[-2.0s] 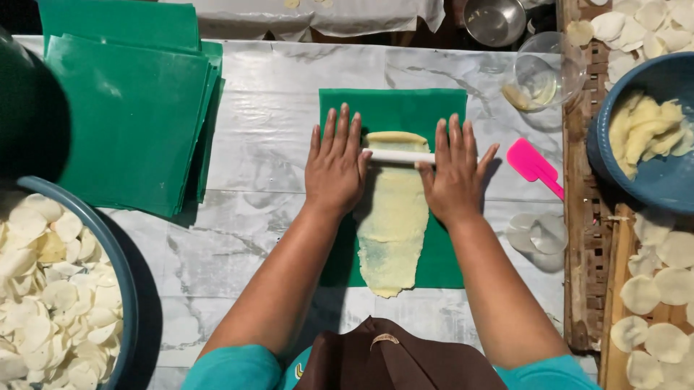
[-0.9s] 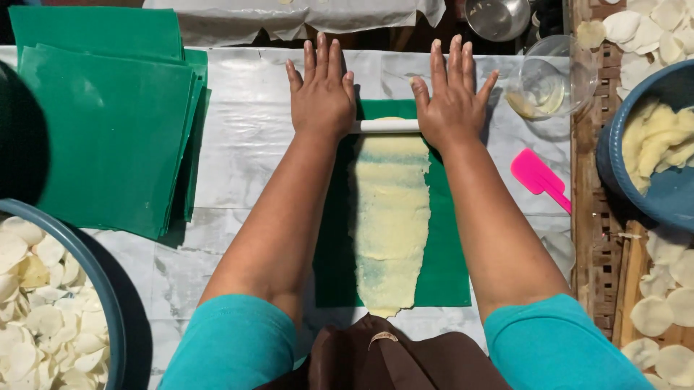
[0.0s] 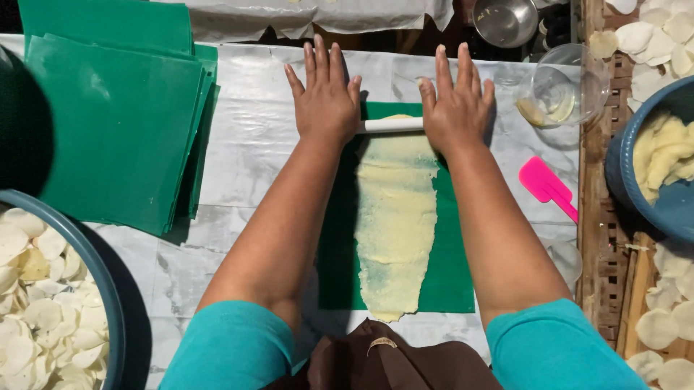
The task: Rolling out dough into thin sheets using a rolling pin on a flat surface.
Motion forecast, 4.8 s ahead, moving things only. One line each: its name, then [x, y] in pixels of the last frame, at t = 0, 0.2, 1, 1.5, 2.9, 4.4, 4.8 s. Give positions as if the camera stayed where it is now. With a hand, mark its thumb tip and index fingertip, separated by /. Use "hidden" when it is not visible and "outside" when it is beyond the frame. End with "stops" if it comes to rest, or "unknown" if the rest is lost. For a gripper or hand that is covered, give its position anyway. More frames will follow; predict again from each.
white rolling pin: [391, 126] [402, 121] [394, 185] [389, 128] [390, 140] [403, 144] [395, 109]
thin yellow dough sheet: [397, 218] [400, 218] [388, 206] [394, 207] [393, 223] [396, 220] [401, 217]
left hand: [356, 77]/[334, 46] [383, 116]/[362, 98] [355, 190]/[340, 155] [356, 69]/[340, 34] [365, 110]/[357, 79] [359, 142]/[350, 106] [364, 69]/[345, 33]
right hand: [426, 81]/[443, 49] [440, 75]/[451, 65] [403, 198]/[426, 160] [410, 77]/[429, 42] [421, 153]/[410, 127] [413, 171]/[431, 128] [414, 90]/[432, 55]

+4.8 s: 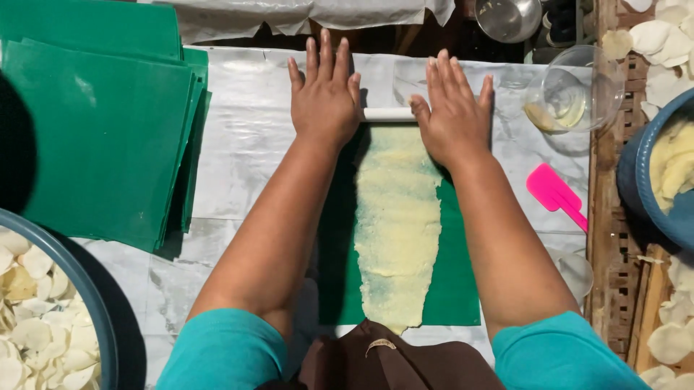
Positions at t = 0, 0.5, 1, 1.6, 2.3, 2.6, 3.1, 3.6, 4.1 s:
white rolling pin: [393, 115] [403, 130] [388, 144] [399, 126] [397, 87] [395, 181] [374, 214] [375, 242] [375, 261]
thin yellow dough sheet: [399, 224] [393, 221] [389, 203] [395, 211] [389, 202] [389, 202] [368, 193] [372, 199] [372, 199]
left hand: [361, 73]/[342, 37] [356, 142]/[354, 128] [355, 122]/[345, 93] [355, 112]/[341, 75] [350, 89]/[351, 74] [351, 182]/[354, 168] [344, 177]/[332, 141] [340, 220]/[329, 184] [342, 243]/[333, 208]
right hand: [411, 95]/[431, 60] [452, 148]/[437, 119] [408, 128]/[426, 93] [410, 121]/[433, 83] [447, 110]/[432, 82] [437, 199]/[422, 175] [390, 183]/[404, 150] [404, 213]/[419, 180] [396, 246]/[411, 212]

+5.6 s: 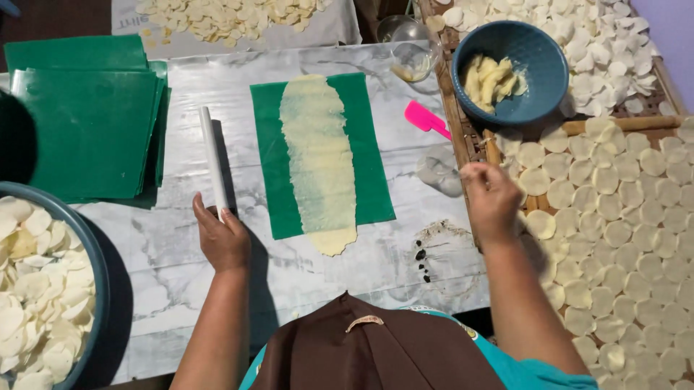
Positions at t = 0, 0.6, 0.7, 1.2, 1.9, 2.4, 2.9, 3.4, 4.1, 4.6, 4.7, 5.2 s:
white rolling pin: [214, 165] [240, 149] [239, 148] [240, 149] [237, 149] [234, 149] [234, 147] [234, 147] [238, 145] [235, 141] [233, 142] [241, 142]
lump of yellow dough: hidden hidden hidden hidden [479, 79] [497, 75] [500, 77] [512, 85] [502, 78] [290, 153] [283, 148] [285, 147]
left hand: [225, 210]/[197, 194] [232, 199]/[213, 180] [231, 198]/[212, 179] [231, 197]/[212, 180] [228, 197]/[211, 180] [223, 200]/[208, 182] [222, 199]/[206, 181] [222, 198]/[206, 182] [226, 196]/[211, 178] [225, 189]/[209, 173] [225, 190]/[209, 173] [238, 191]/[225, 180]
right hand: [463, 171]/[464, 173] [497, 84]/[494, 55] [497, 87]/[498, 67] [498, 84]/[499, 73] [467, 81]/[474, 81] [492, 71]/[507, 66] [490, 69]/[504, 69] [509, 74]/[523, 69] [512, 56]/[510, 54] [284, 150]/[289, 133] [278, 144]/[286, 124] [291, 128]/[279, 107]

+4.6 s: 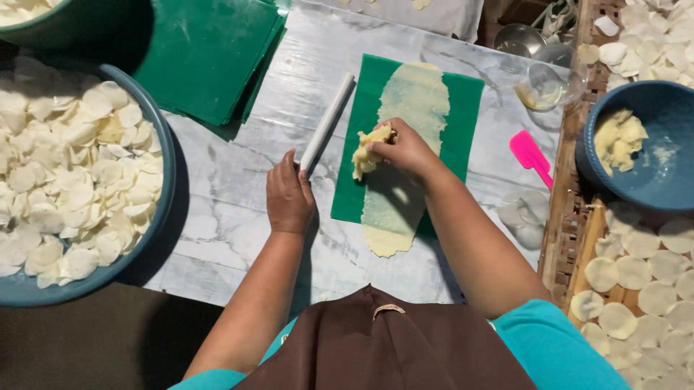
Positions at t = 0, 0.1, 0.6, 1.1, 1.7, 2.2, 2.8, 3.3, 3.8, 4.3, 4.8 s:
white rolling pin: [326, 127] [324, 126] [328, 126] [322, 122] [381, 143] [383, 142] [380, 146] [357, 141] [361, 151] [383, 141] [380, 138]
thin yellow dough sheet: [401, 173] [401, 173] [401, 173] [401, 173] [401, 173] [398, 150] [395, 144] [391, 131] [391, 131] [396, 130] [395, 124]
lump of yellow dough: [370, 149] [363, 141] [366, 140] [377, 131] [370, 137] [367, 133] [369, 135] [368, 133] stops
left hand: [302, 171]/[292, 151] [302, 172]/[292, 151] [311, 173]/[302, 159] [301, 169]/[297, 160] [341, 142]/[343, 128] [350, 127]/[344, 103] [345, 138]/[341, 110] [349, 164]/[348, 148] [346, 162]/[338, 165] [350, 111]/[343, 83] [349, 106]/[344, 79]
right hand: [369, 147]/[377, 130] [363, 137]/[376, 119] [380, 125]/[376, 99] [339, 169]/[343, 136] [407, 158]/[411, 132] [392, 153]/[419, 125] [383, 163]/[407, 133] [393, 156]/[391, 139] [397, 169]/[389, 153] [388, 131]/[404, 108] [388, 126]/[412, 101]

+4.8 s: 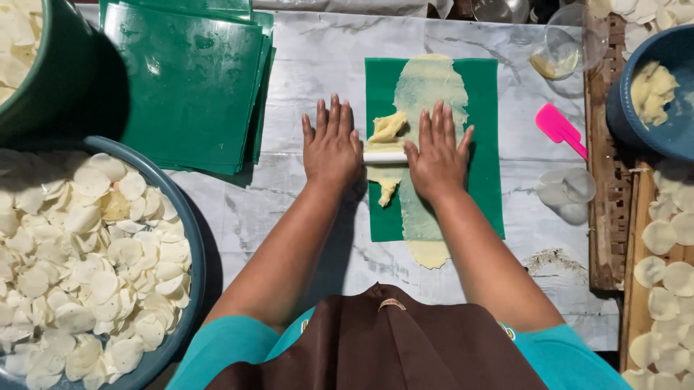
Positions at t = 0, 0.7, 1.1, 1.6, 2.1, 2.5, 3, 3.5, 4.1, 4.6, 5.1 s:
white rolling pin: [397, 157] [401, 186] [376, 201] [378, 171] [380, 161] [381, 192] [382, 210] [376, 164] [374, 182] [415, 154] [387, 177]
thin yellow dough sheet: [420, 158] [429, 165] [427, 170] [414, 149] [413, 160] [414, 170] [423, 172] [413, 181] [426, 170] [426, 170] [429, 145]
lump of yellow dough: [386, 148] [384, 157] [383, 159] [378, 147] [380, 151] [383, 162] [376, 164] [373, 160] [376, 162] [376, 160] [382, 150]
left hand: [359, 132]/[346, 103] [355, 192]/[348, 161] [357, 203]/[348, 176] [354, 158]/[338, 129] [349, 131]/[334, 101] [354, 193]/[341, 161] [338, 220]/[336, 193] [343, 130]/[326, 101] [374, 238]/[373, 219] [352, 183]/[353, 162] [354, 159]/[340, 129]
right hand: [403, 143]/[424, 110] [419, 194]/[417, 170] [409, 214]/[416, 187] [396, 163]/[413, 131] [394, 129]/[414, 93] [404, 189]/[418, 154] [405, 226]/[412, 194] [385, 135]/[403, 99] [414, 200]/[413, 182] [457, 195]/[456, 174] [399, 189]/[411, 153]

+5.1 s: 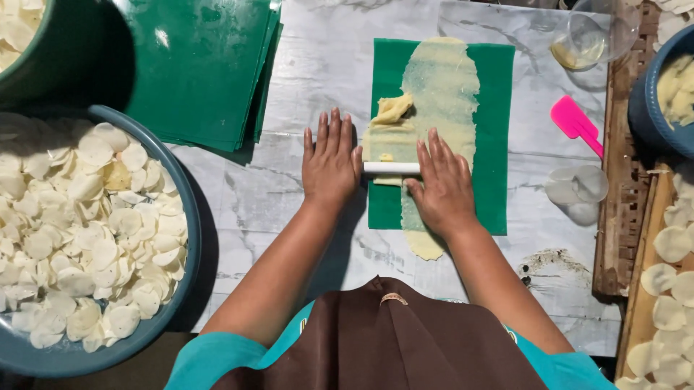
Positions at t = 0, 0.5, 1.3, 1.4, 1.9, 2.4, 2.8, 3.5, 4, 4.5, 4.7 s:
white rolling pin: [393, 168] [392, 164] [391, 217] [392, 217] [395, 158] [390, 164] [395, 164] [397, 176] [403, 231] [412, 127] [408, 123]
thin yellow dough sheet: [438, 136] [433, 134] [438, 158] [437, 159] [432, 156] [428, 145] [426, 143] [430, 139] [443, 154] [439, 169] [438, 160]
lump of yellow dough: [389, 140] [389, 138] [390, 153] [390, 153] [389, 148] [388, 142] [390, 139] [393, 144] [393, 157] [392, 166] [395, 159]
left hand: [361, 148]/[348, 117] [358, 142]/[348, 110] [352, 219]/[360, 198] [346, 218]/[361, 204] [355, 158]/[363, 148] [354, 144]/[345, 111] [355, 115]/[334, 79] [360, 146]/[347, 114] [345, 238]/[354, 218] [356, 124]/[371, 115] [361, 124]/[373, 110]
right hand: [405, 180]/[419, 144] [403, 170]/[422, 132] [414, 226]/[420, 196] [422, 225]/[420, 204] [427, 164]/[428, 143] [419, 151]/[435, 119] [431, 116]/[457, 88] [424, 147]/[440, 116] [427, 238]/[432, 211] [452, 138]/[445, 120] [446, 133]/[436, 113]

